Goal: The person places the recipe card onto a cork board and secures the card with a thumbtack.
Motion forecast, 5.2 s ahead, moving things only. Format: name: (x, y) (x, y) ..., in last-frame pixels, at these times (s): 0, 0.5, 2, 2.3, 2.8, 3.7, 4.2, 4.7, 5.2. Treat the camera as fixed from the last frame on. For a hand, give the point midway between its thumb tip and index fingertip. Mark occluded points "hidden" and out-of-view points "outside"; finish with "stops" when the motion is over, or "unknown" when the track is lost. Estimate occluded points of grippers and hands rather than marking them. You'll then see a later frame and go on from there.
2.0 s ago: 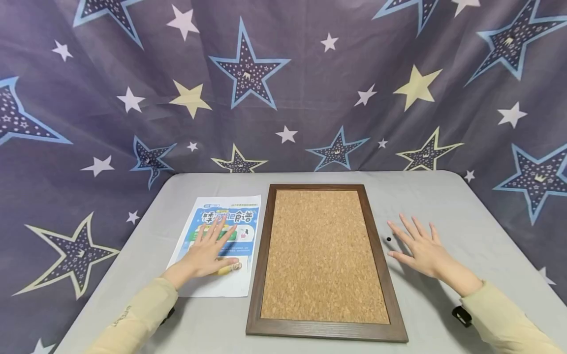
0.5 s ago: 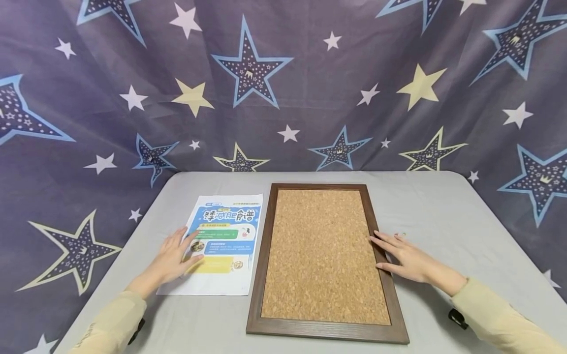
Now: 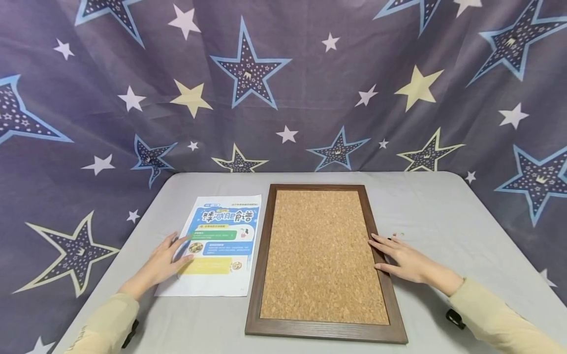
colorful printed recipe sheet: (218, 243) (218, 243) (218, 241) (218, 242) (215, 238) (230, 227) (253, 227) (276, 230) (292, 234)
left hand: (186, 245) (183, 251) (175, 246) (174, 246) (172, 244) (189, 237) (211, 236) (231, 237) (247, 240)

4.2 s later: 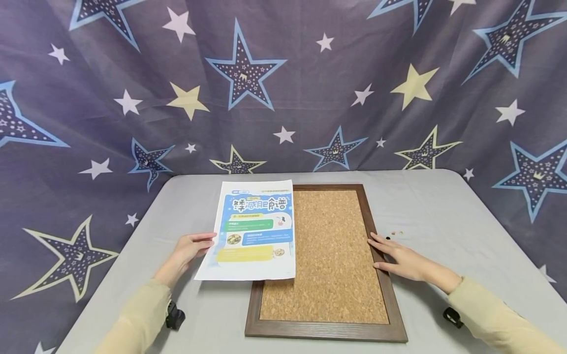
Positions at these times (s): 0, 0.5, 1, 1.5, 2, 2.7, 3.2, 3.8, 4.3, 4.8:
colorful printed recipe sheet: (252, 228) (274, 231) (291, 235) (305, 238) (315, 243) (319, 250) stops
left hand: (209, 238) (229, 238) (245, 241) (259, 244) (266, 247) (271, 251) (272, 253) (273, 253) (274, 249) (276, 254)

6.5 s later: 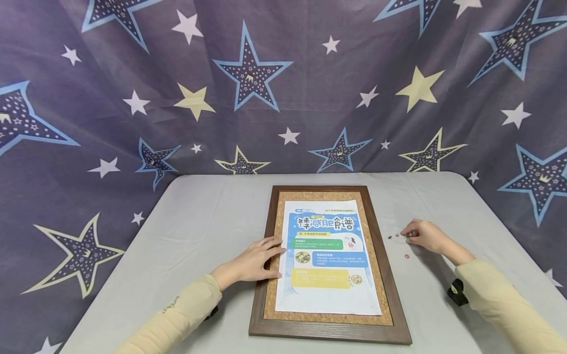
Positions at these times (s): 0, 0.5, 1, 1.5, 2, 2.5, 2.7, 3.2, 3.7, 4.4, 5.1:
pale thumbtack: (405, 235) (403, 234) (403, 233) (402, 233) (393, 226) (367, 215) (355, 210) (328, 208) (306, 206) (292, 207) (288, 209)
right hand: (398, 236) (396, 235) (397, 235) (396, 233) (388, 224) (362, 214) (351, 210) (324, 207) (302, 206) (286, 206) (282, 207)

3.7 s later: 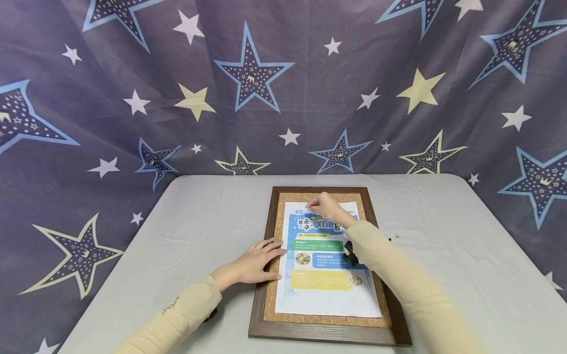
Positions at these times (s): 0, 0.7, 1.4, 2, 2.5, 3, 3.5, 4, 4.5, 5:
pale thumbtack: (307, 207) (292, 208) stops
right hand: (302, 208) (286, 207) (282, 208) (283, 209) (284, 209) (283, 209) (282, 208) (284, 209) (292, 209) (306, 213)

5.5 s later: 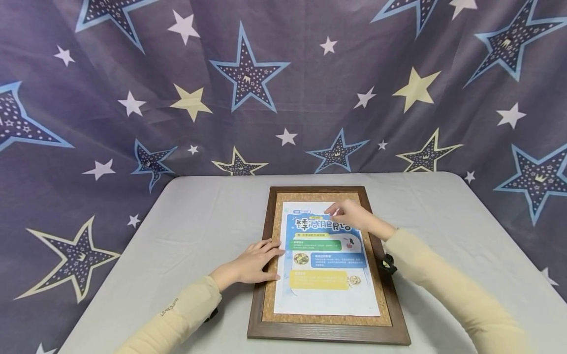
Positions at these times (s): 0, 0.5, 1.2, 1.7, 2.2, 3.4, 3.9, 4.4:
pink thumbtack: (405, 256) (405, 256) (405, 256) (405, 256) (405, 256) (404, 254) (401, 250) (392, 238)
right hand: (322, 215) (346, 223) (379, 241) (390, 254) (395, 257) (397, 255) (395, 250) (386, 237)

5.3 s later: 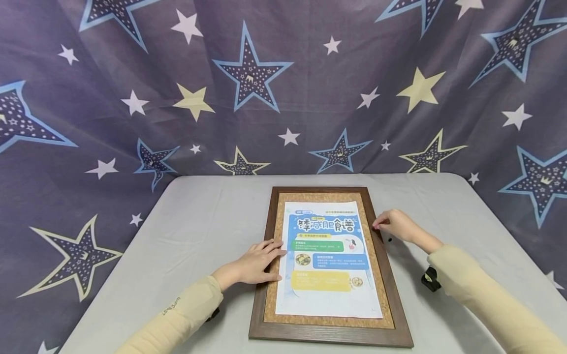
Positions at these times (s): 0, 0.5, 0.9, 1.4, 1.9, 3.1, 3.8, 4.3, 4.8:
pink thumbtack: (375, 226) (364, 218) (360, 213) (358, 212) stops
right hand: (370, 225) (358, 216) (354, 211) stops

